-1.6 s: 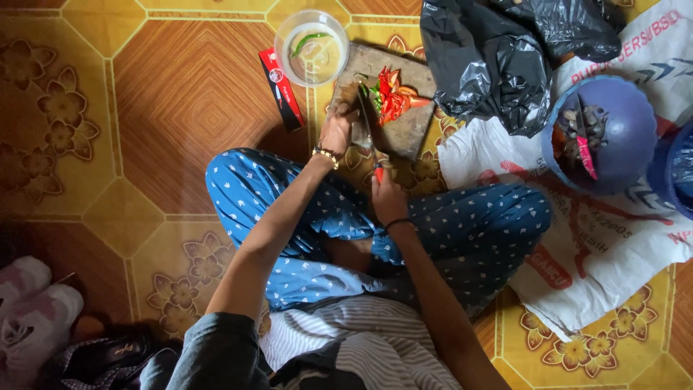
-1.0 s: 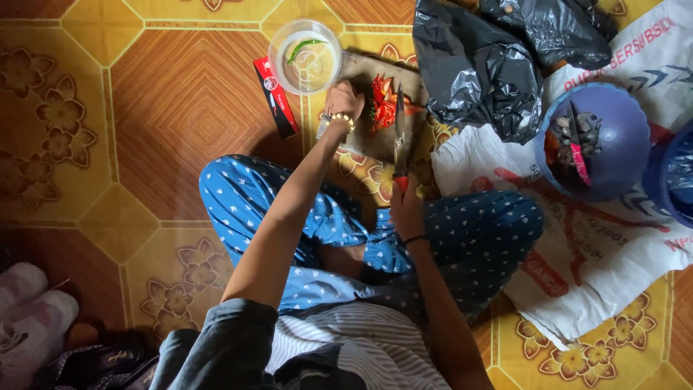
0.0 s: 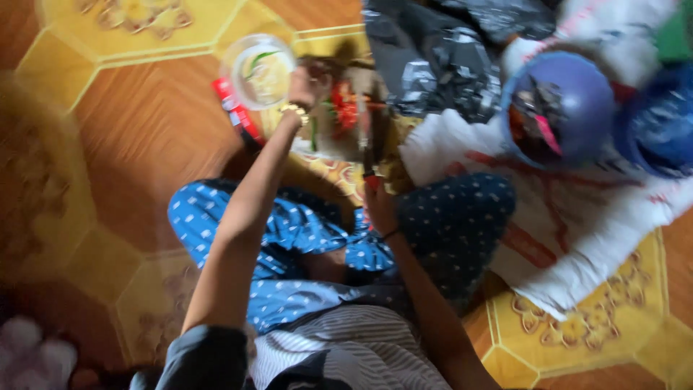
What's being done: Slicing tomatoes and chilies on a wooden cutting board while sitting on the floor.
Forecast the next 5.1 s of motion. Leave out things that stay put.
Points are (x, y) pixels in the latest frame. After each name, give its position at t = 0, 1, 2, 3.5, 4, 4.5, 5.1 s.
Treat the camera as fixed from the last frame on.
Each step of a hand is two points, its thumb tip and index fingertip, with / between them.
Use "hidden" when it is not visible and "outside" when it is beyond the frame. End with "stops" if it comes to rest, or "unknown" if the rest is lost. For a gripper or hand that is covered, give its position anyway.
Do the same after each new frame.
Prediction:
knife with red and black handle: (366, 141) (365, 143) (321, 136) stops
dark green chili: (314, 132) hidden (308, 121) stops
left hand: (328, 80)/(323, 73) (347, 79)/(359, 58) (311, 129)/(315, 117) (310, 124)/(312, 115) (305, 123)/(306, 116) stops
right hand: (366, 187)/(369, 185) (361, 182)/(362, 181) (335, 180)/(343, 172) (331, 177)/(341, 169) (332, 185)/(342, 176) (332, 184)/(342, 176) (331, 179)/(341, 172)

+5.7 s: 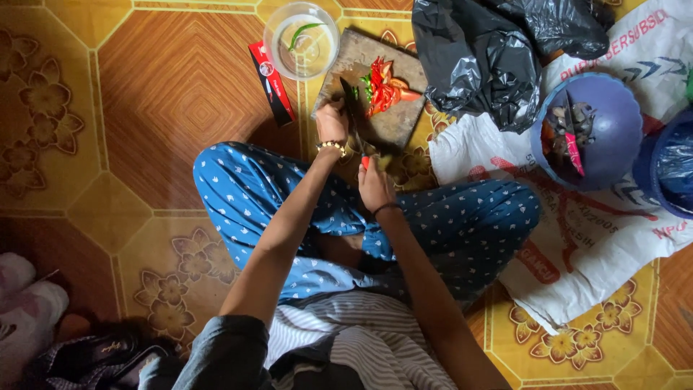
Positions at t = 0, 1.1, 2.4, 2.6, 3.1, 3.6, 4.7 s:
knife with red and black handle: (355, 124) (361, 126) (372, 129) (376, 129) (415, 137) (393, 122) (402, 132)
left hand: (342, 109)/(345, 99) (338, 110)/(343, 101) (342, 107)/(340, 104) (336, 85)/(335, 78) (371, 59)/(374, 51) (574, 135)/(576, 129) (295, 26)/(302, 21)
right hand: (362, 165)/(370, 161) (372, 168)/(380, 163) (384, 168)/(388, 170) (386, 173)/(389, 174) (406, 178)/(403, 179) (399, 199)/(404, 189) (402, 186)/(399, 189)

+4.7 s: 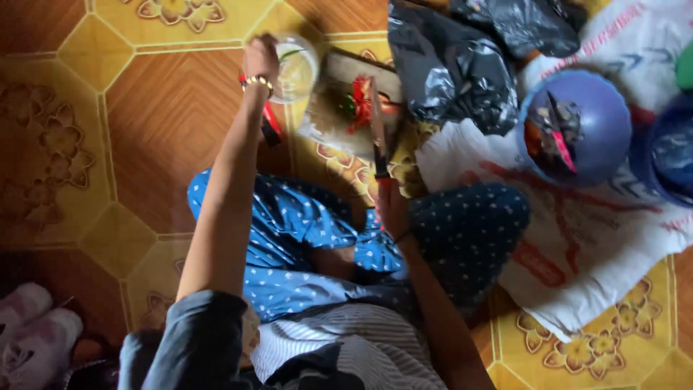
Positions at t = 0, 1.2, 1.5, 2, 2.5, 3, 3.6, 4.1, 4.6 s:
knife with red and black handle: (378, 135) (372, 136) (357, 139) (345, 138) (340, 133) (340, 132) (339, 133) (339, 128) (336, 126)
curved green chili: (288, 54) (271, 60) (315, 99) (326, 112) (326, 117) (329, 111) (328, 113) (327, 108) (325, 108)
left hand: (271, 48)/(277, 42) (274, 64)/(269, 53) (311, 102)/(308, 95) (330, 121)/(332, 110) (327, 116)/(325, 111) (330, 118)/(333, 110) (328, 110)/(329, 106) (329, 115)/(330, 105) (321, 106)/(319, 100)
right hand: (382, 187)/(380, 190) (377, 186)/(378, 185) (366, 182)/(368, 183) (352, 179)/(359, 177) (348, 174)/(356, 172) (349, 174)/(359, 168) (349, 175)/(359, 167) (347, 172)/(358, 165) (345, 169)/(356, 163)

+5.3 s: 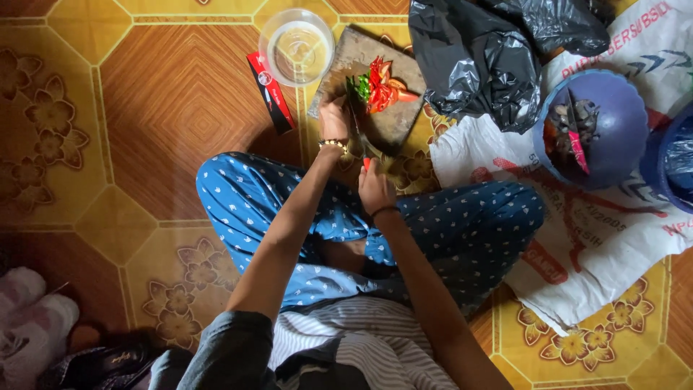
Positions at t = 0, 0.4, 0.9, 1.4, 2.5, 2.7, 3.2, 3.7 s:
knife with red and black handle: (356, 124) (357, 125) (357, 127) (356, 131) (399, 110) (383, 120) (374, 114) (416, 166)
curved green chili: (344, 103) (345, 104) (344, 107) (343, 109) hidden hidden (320, 71) hidden
left hand: (346, 105)/(349, 94) (350, 100)/(354, 91) (345, 103)/(347, 99) (344, 104)/(347, 101) (324, 95)/(328, 84) (325, 84)/(330, 78) (311, 76)/(316, 70) (466, 118)/(490, 96)
right hand: (362, 167)/(373, 161) (363, 168)/(375, 161) (363, 171)/(374, 165) (362, 173)/(373, 167) (408, 149)/(420, 142) (397, 148)/(406, 139) (398, 147)/(402, 128) (478, 157)/(488, 145)

